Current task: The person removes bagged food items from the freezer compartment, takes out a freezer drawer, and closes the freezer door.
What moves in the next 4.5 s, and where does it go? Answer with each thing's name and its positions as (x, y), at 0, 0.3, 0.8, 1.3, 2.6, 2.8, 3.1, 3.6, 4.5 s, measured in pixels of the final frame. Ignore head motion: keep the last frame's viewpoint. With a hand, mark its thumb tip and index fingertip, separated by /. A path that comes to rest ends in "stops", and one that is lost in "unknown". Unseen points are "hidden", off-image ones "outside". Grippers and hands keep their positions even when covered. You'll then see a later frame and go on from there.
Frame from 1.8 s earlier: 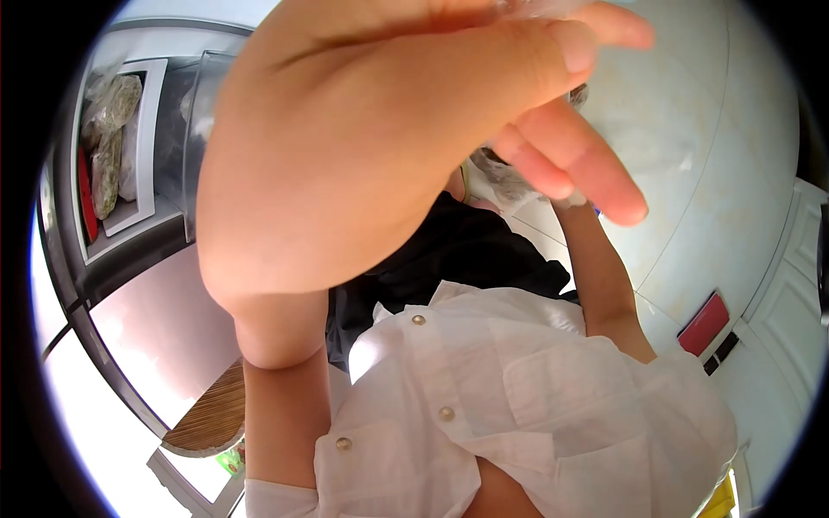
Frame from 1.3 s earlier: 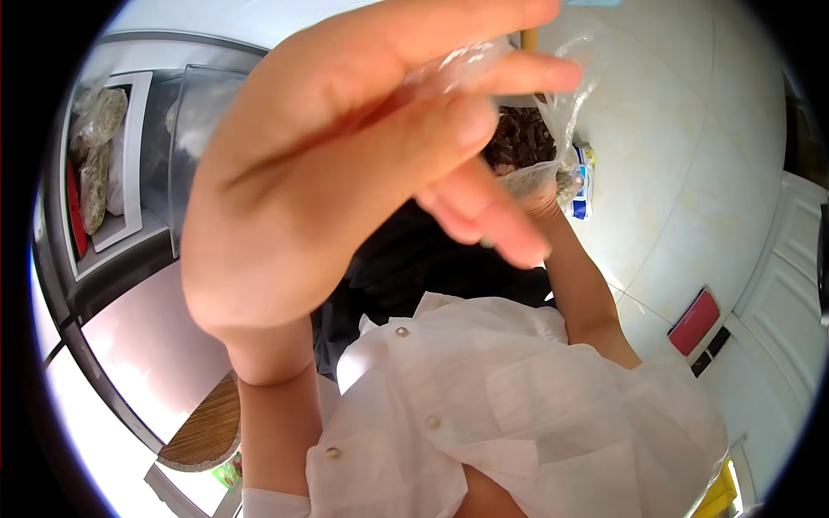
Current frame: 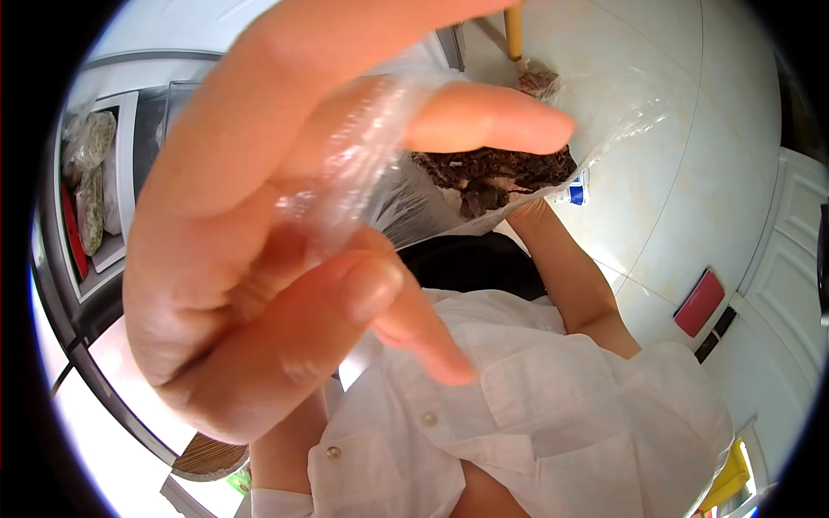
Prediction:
clear plastic bag of dark brown food: (492, 175) (509, 184) (540, 244) (537, 211) (570, 317) (570, 331) (570, 331) (509, 169) (479, 111)
left hand: (321, 412)/(410, 201) (240, 362)/(429, 156) unknown
right hand: (499, 143)/(492, 117) (501, 150)/(492, 124) (506, 159)/(494, 135) (510, 163)/(496, 139) (539, 167)/(518, 144) (542, 167)/(520, 146) (544, 167)/(521, 146) (539, 144)/(506, 126) (542, 107)/(554, 89)

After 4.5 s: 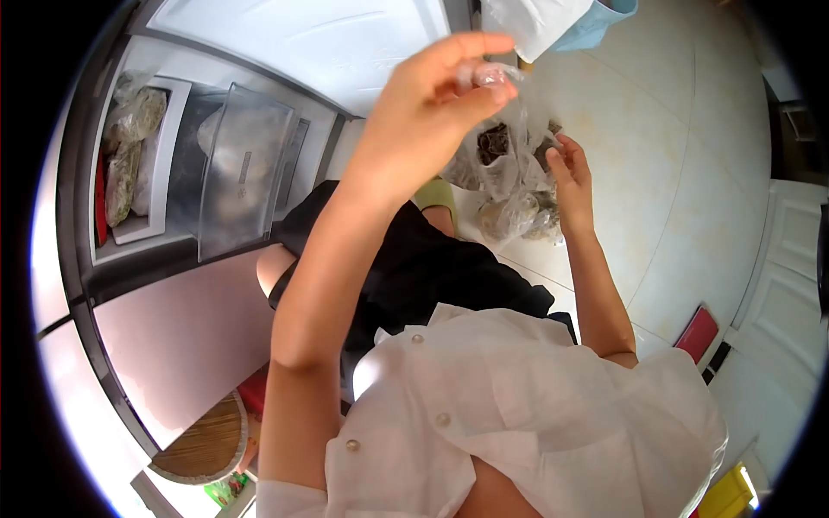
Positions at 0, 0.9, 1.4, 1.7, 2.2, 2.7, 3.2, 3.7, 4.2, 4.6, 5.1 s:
clear plastic bag of dark brown food: (503, 149) (493, 165) (492, 178) (469, 179) (470, 177) (432, 174) (442, 189) (420, 198) (429, 196) (439, 210) (496, 186)
left hand: (519, 106)/(524, 61) (466, 142)/(440, 97) (477, 143)/(478, 149) (453, 132)/(463, 138) (439, 122)/(454, 118) (481, 165)/(484, 145) (474, 174)/(466, 156) (467, 167)/(463, 147) (478, 169)/(486, 144) (458, 155)/(454, 153) (361, 121)/(349, 145)
right hand: (547, 151)/(557, 137) (513, 116)/(503, 126) (541, 102)/(511, 99) (517, 98)/(483, 82) (525, 98)/(509, 95) (498, 140)/(501, 122) (497, 149)/(500, 156) (493, 179)/(493, 181) (506, 140)/(518, 155) (491, 173)/(491, 181) (584, 174)/(598, 178)

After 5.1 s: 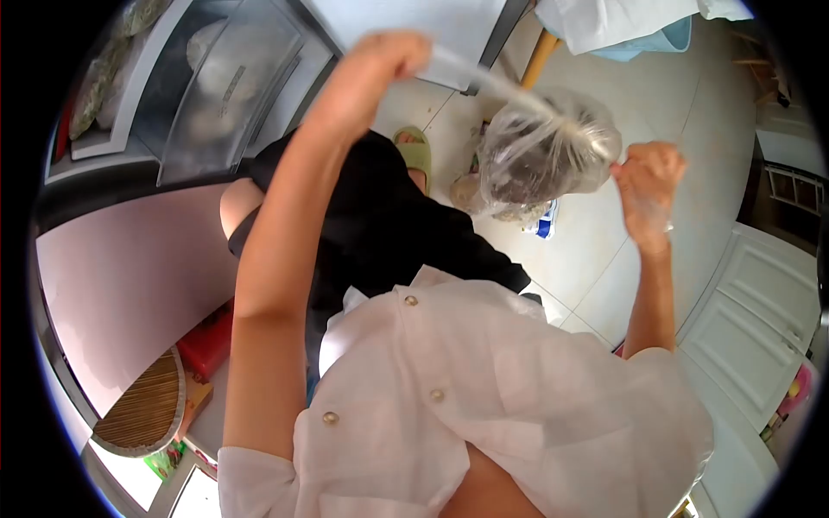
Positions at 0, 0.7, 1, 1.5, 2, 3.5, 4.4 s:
clear plastic bag of dark brown food: (544, 153) (519, 148) (501, 159) (513, 165) (533, 183) (526, 189) (497, 175)
left hand: (423, 46)/(397, 68) (593, 136)/(579, 118) (573, 122)/(562, 87) (537, 138)/(562, 115) (559, 143)/(561, 139) (557, 169)/(559, 161) (277, 79)/(280, 55)
right hand: (614, 166)/(627, 173) (538, 142)/(537, 140) (545, 146)/(551, 150) (551, 148)/(559, 149) (577, 147)/(587, 147) (541, 179)/(552, 156) (512, 185)/(522, 159)

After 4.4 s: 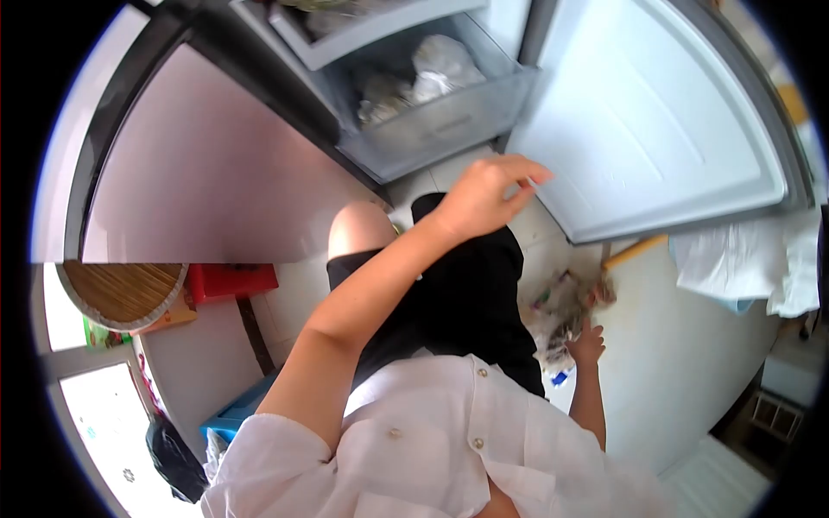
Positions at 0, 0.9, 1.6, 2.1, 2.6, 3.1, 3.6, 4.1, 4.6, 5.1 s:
long clear bag of frozen greens: (444, 73) (445, 90) (447, 90) (447, 90) (452, 86) (434, 75) (415, 65) (558, 106) (615, 320) (614, 369)
left hand: (527, 190)/(545, 176) (478, 155)/(493, 149) (477, 161)/(496, 154) (474, 162)/(490, 156) (475, 165)/(487, 162) (468, 154)/(479, 153) (487, 154)/(491, 120) (476, 155)/(516, 126) (580, 300)/(587, 283) (566, 239)/(569, 226)
right hand: (567, 341)/(585, 324) (419, 76)/(455, 78) (419, 82)/(455, 82) (426, 83)/(450, 83) (436, 66)/(448, 67) (418, 56)/(419, 48) (405, 32)/(400, 28) (613, 57)/(597, 31) (659, 332)/(652, 331) (629, 371)/(633, 372)

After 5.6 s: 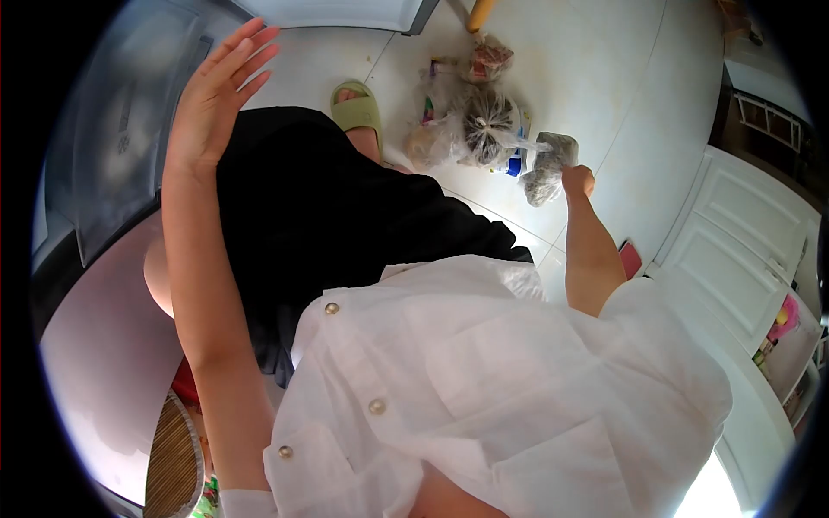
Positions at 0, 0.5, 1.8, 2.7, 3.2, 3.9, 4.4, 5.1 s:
long clear bag of frozen greens: (548, 168) (530, 167) hidden hidden hidden hidden (519, 185) (519, 185)
round clear bag of pale frozen vegetables: hidden hidden (113, 157) (128, 116) (108, 95) hidden hidden (373, 55)
left hand: (243, 38)/(264, 24) (244, 38)/(255, 27) (142, 76)/(147, 46) (118, 118)/(124, 85) (136, 102)/(141, 69) (145, 77)/(152, 47) unknown
right hand: (567, 168)/(570, 171) (532, 170)/(537, 173) (92, 178)/(87, 183) (122, 152)/(108, 157) (99, 111)/(80, 128) unknown

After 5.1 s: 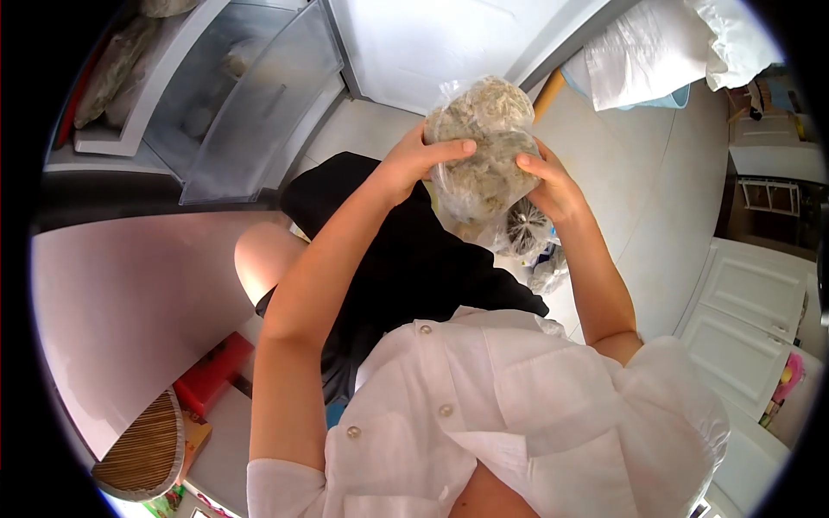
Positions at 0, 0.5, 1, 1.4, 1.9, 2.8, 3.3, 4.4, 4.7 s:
round clear bag of pale frozen vegetables: (479, 149) (482, 157) (485, 158) (475, 141) (552, 182) (561, 243) stops
left hand: (472, 146)/(466, 125) (468, 148)/(467, 133) (470, 156)/(472, 138) (477, 138)/(458, 109) (457, 119)/(426, 87) (450, 109)/(440, 95) (443, 106)/(437, 93) (330, 71)/(330, 54) (321, 82)/(325, 65)
right hand: (518, 156)/(501, 133) (517, 170)/(497, 140) (519, 174)/(498, 140) (497, 159)/(491, 124) (566, 195)/(566, 174) (560, 262)/(580, 241) (571, 267)/(591, 260) (366, 50)/(342, 18) (236, 58)/(235, 43)

